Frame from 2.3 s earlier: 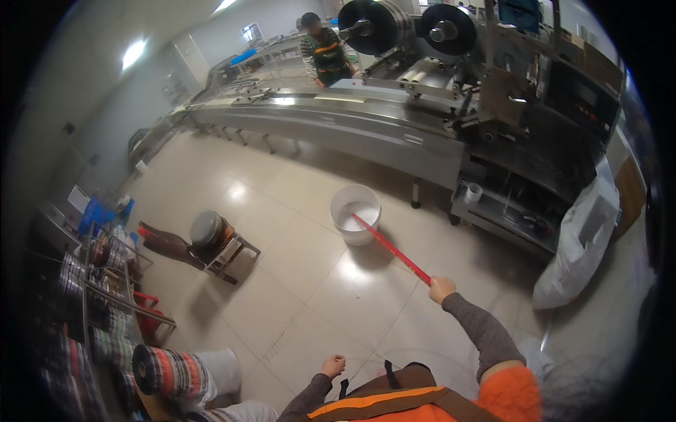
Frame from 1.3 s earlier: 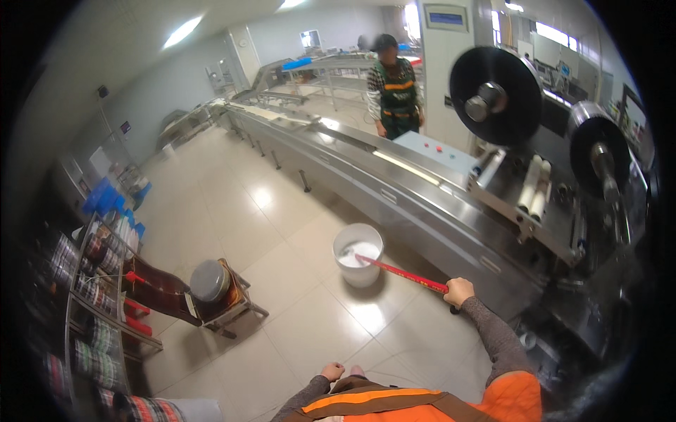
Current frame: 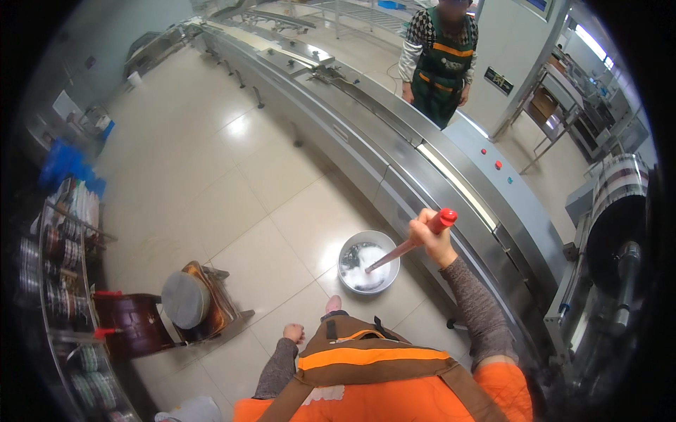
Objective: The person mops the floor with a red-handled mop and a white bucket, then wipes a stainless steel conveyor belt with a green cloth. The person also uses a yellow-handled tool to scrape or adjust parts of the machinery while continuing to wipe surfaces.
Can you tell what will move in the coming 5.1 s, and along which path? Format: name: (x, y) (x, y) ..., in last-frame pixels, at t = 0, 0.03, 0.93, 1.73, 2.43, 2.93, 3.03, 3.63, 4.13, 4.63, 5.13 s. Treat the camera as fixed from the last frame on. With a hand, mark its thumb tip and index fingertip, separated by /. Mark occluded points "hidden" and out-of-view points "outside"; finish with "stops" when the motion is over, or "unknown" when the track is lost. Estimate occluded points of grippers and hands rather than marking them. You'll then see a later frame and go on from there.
red-handled mop: (397, 252) (400, 249) (395, 245) (393, 354) (395, 357) (400, 351) (399, 348) (386, 342) (405, 353) (401, 356) (400, 361)
left hand: (301, 326)/(303, 329) (298, 320)/(301, 324) (313, 288)/(313, 290) (388, 336)/(387, 340) (397, 347)/(396, 351) (406, 353)/(404, 355) (409, 352)/(408, 353) (388, 331)/(388, 335) (409, 349)/(410, 350) (412, 354)/(410, 356) (417, 368)/(416, 369)
right hand: (411, 223)/(422, 231) (415, 217)/(425, 227) (438, 247)/(441, 256) outside outside outside outside outside outside outside outside

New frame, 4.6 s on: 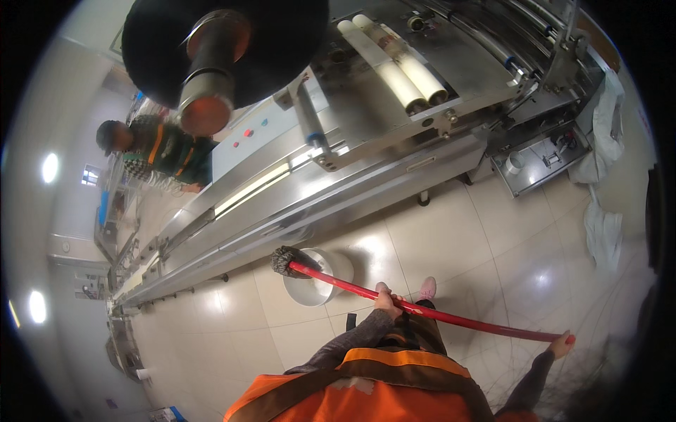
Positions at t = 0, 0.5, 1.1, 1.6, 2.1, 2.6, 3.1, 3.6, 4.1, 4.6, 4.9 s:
red-handled mop: (387, 300) (398, 298) (392, 292) (362, 246) hidden hidden hidden (182, 139) hidden hidden hidden
left hand: (388, 289)/(390, 292) (406, 291)/(406, 292) (392, 286)/(392, 289) (332, 331)/(336, 334) (334, 322)/(338, 325) (339, 363)/(341, 364) (317, 401)/(321, 401) (301, 404)/(305, 404) (265, 402)/(266, 401) (194, 377)/(196, 376) (201, 380)/(203, 380)
right hand: (569, 330)/(571, 335) (551, 365)/(551, 369) (494, 392)/(488, 400) (429, 302)/(427, 305) (399, 228)/(400, 229) (446, 317)/(450, 318) (362, 315)/(369, 313) (290, 306)/(296, 305) (217, 338)/(220, 335) (221, 320)/(221, 319) (192, 326)/(193, 324)

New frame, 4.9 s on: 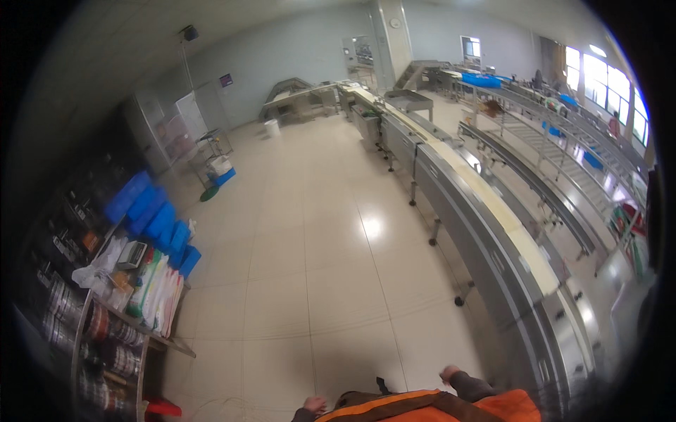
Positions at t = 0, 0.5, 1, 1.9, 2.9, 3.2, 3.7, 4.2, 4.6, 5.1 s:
green and gray cloth: hidden hidden (363, 117) (363, 117) (363, 117) (362, 118) (362, 120) (359, 114) (355, 111) (337, 108)
left hand: (323, 401)/(324, 403) (294, 332)/(293, 333) (302, 246)/(303, 249) (301, 168)/(302, 170) (306, 141)/(306, 143) (318, 128)/(318, 130) (309, 139)/(308, 141) (317, 114)/(317, 116) (318, 114)/(318, 116) (318, 108)/(318, 109)
right hand: (437, 379)/(441, 383) (396, 304)/(402, 308) (393, 260)/(397, 264) (369, 193)/(371, 196) (350, 129)/(358, 130) (356, 123)/(364, 122) (360, 124)/(364, 122) (359, 118)/(359, 116) (353, 115)/(354, 113) (338, 110)/(338, 110)

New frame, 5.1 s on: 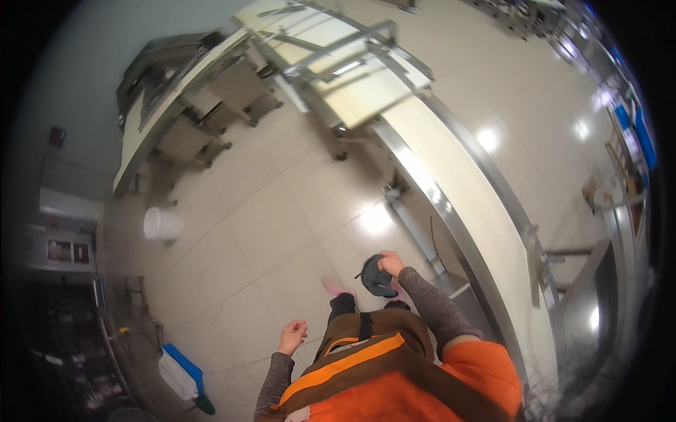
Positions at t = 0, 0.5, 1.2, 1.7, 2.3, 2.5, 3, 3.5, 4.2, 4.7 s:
green and gray cloth: (377, 276) (252, 214) (184, 143) (170, 124) (171, 79) (179, 70) (197, 75) (226, 51) (242, 32) (229, 42)
left hand: (304, 325)/(305, 323) (249, 244)/(243, 234) (182, 164)/(188, 161) (164, 129)/(170, 122) (179, 129)/(184, 131) (174, 129)/(178, 131) (181, 106)/(184, 109) (198, 89)/(198, 82) (200, 95)/(200, 86) (200, 96)/(202, 87)
right hand: (380, 265)/(376, 263) (259, 195)/(255, 205) (203, 144)/(195, 141) (189, 121)/(190, 118) (179, 66)/(174, 73) (188, 56)/(187, 60) (198, 85)/(196, 82) (226, 58)/(228, 54) (243, 36)/(247, 32) (234, 47)/(236, 43)

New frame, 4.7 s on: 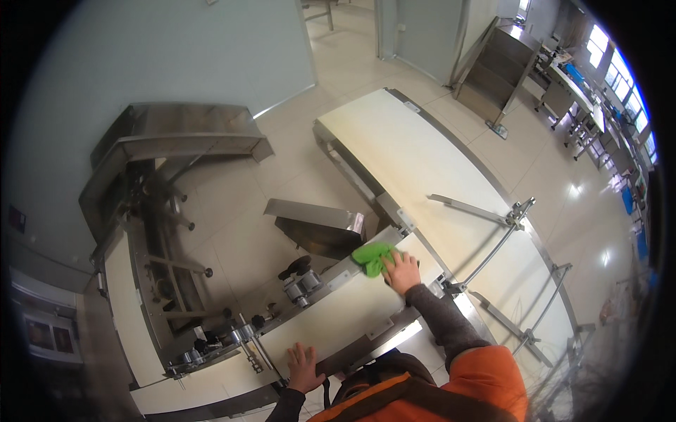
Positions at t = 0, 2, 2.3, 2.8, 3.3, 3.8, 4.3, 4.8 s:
green and gray cloth: (380, 260) (278, 341) (281, 344) (320, 349) (313, 347) (275, 315) (294, 326) (337, 342)
smooth metal rod on pivot arm: (259, 344) (259, 344) (259, 344) (263, 341) (245, 344) (242, 342) (239, 341) (249, 344)
left hand: (323, 374)/(312, 348) (283, 375)/(281, 367) (285, 379)/(285, 372) (283, 359)/(283, 355) (268, 356)/(267, 360) (264, 361)/(262, 356) (264, 362)/(265, 358) (270, 357)/(270, 358)
right hand: (386, 271)/(386, 255) (261, 341)/(276, 332) (269, 351)/(280, 341) (317, 353)/(317, 338) (319, 367)/(302, 354) (260, 327)/(254, 317) (295, 331)/(289, 322) (342, 356)/(336, 348)

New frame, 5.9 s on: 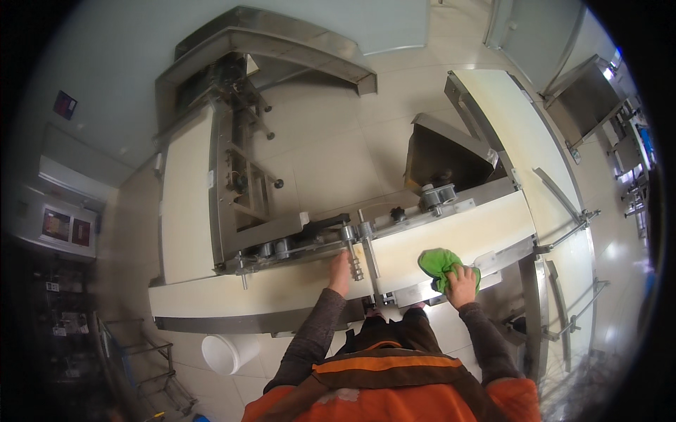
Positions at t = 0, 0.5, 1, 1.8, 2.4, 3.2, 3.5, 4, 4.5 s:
green and gray cloth: (447, 269) (445, 271) (444, 273) (356, 291) (362, 276) (358, 313) (385, 314) (377, 269) (390, 258)
left hand: (343, 251)/(352, 258) (341, 244)/(353, 253) (343, 246)/(347, 255) (339, 248)/(346, 252) (338, 248)/(345, 251) (347, 253)/(351, 256) (350, 257)/(352, 258) (315, 298)/(316, 288) (313, 309)/(317, 300)
right hand: (449, 287)/(449, 275) (446, 288)/(446, 276) (443, 292)/(444, 280) (344, 300)/(344, 289) (341, 268)/(345, 249) (358, 329)/(357, 320) (393, 314)/(389, 306) (377, 278)/(378, 263) (370, 254)/(376, 250)

